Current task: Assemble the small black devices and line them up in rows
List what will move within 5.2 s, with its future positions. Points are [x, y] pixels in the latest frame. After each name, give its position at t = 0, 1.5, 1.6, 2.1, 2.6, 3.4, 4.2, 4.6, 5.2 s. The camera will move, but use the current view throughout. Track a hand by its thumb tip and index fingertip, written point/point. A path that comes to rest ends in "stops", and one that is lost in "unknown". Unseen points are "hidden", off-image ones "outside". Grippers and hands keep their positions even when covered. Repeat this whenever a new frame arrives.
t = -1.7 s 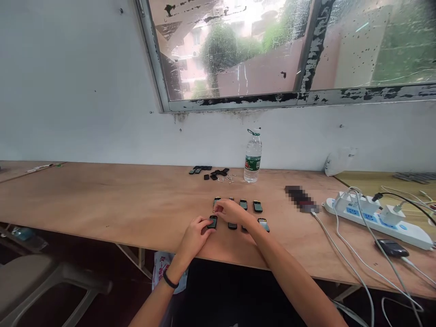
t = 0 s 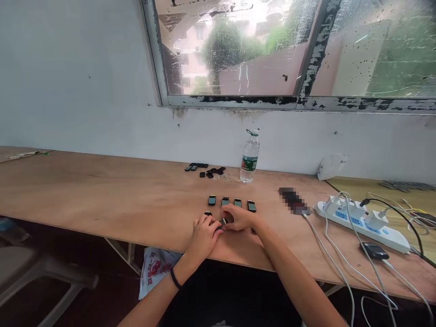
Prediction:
small black device with screen: [256, 225] [256, 225] [256, 225] [256, 225] [256, 225] [256, 225] [256, 225] [256, 225] [264, 234]
left hand: [220, 230]/[221, 228] [221, 231]/[225, 223] [223, 231]/[227, 224] [242, 231]/[240, 227] [236, 233]/[238, 233] [237, 233]/[239, 233] [238, 232]/[241, 227] [250, 238]/[254, 232] [260, 240]/[263, 239]
right hand: [225, 229]/[226, 220] [234, 208]/[226, 210] [241, 208]/[234, 210] [246, 226]/[240, 221] [244, 230]/[239, 223] [244, 229]/[241, 222] [244, 215]/[237, 217] [263, 220]/[253, 219] [267, 242]/[263, 232]

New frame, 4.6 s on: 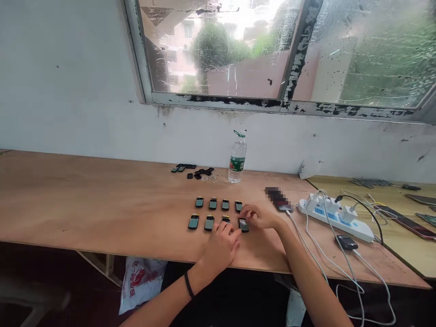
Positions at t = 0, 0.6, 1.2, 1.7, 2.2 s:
small black device with screen: [243, 224] [250, 235] [249, 237] [247, 233] [244, 227]
left hand: [237, 240]/[241, 233] [246, 242]/[250, 240] [249, 245]/[249, 238] [248, 245]/[249, 240] [247, 244]/[248, 233]
right hand: [249, 221]/[241, 220] [253, 243]/[250, 233] [252, 231]/[250, 232] [252, 225]/[247, 227] [252, 223]/[240, 220]

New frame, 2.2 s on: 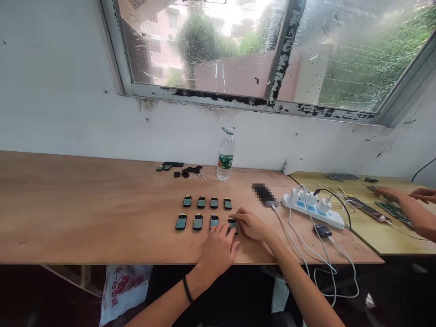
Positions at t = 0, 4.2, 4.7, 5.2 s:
small black device with screen: [187, 202] [180, 200] stops
left hand: [236, 241]/[237, 230] [180, 203]/[182, 202] [182, 204]/[182, 202] unknown
right hand: [241, 220]/[228, 217] [195, 197]/[188, 198] [186, 197]/[187, 199] [186, 197]/[190, 200]

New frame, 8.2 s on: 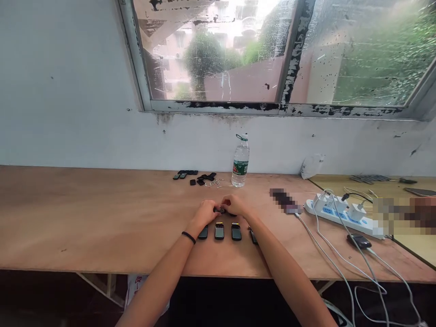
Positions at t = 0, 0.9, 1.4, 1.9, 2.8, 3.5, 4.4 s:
left hand: [220, 214]/[221, 212] [206, 209]/[208, 204] [207, 213]/[207, 206] [239, 213]/[235, 211] [233, 211]/[233, 209] [231, 211]/[232, 211] [219, 199]/[220, 202]
right hand: [224, 206]/[223, 208] [222, 207]/[214, 207] [222, 203]/[216, 204] [237, 204]/[231, 208] [238, 202]/[235, 201] [235, 198]/[238, 207] [237, 204]/[228, 205]

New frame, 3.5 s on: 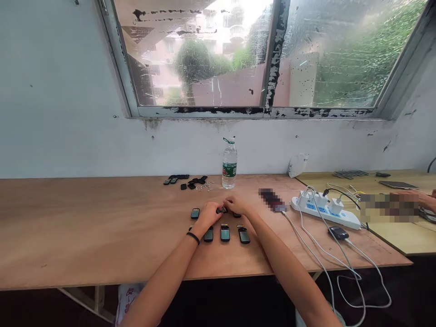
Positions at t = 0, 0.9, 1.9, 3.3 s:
left hand: [220, 214]/[222, 213] [208, 203]/[209, 205] [243, 214]/[238, 214] [236, 213]/[235, 215]
right hand: [224, 201]/[227, 209] [227, 207]/[218, 208] [245, 206]/[243, 206] [238, 205]/[243, 212]

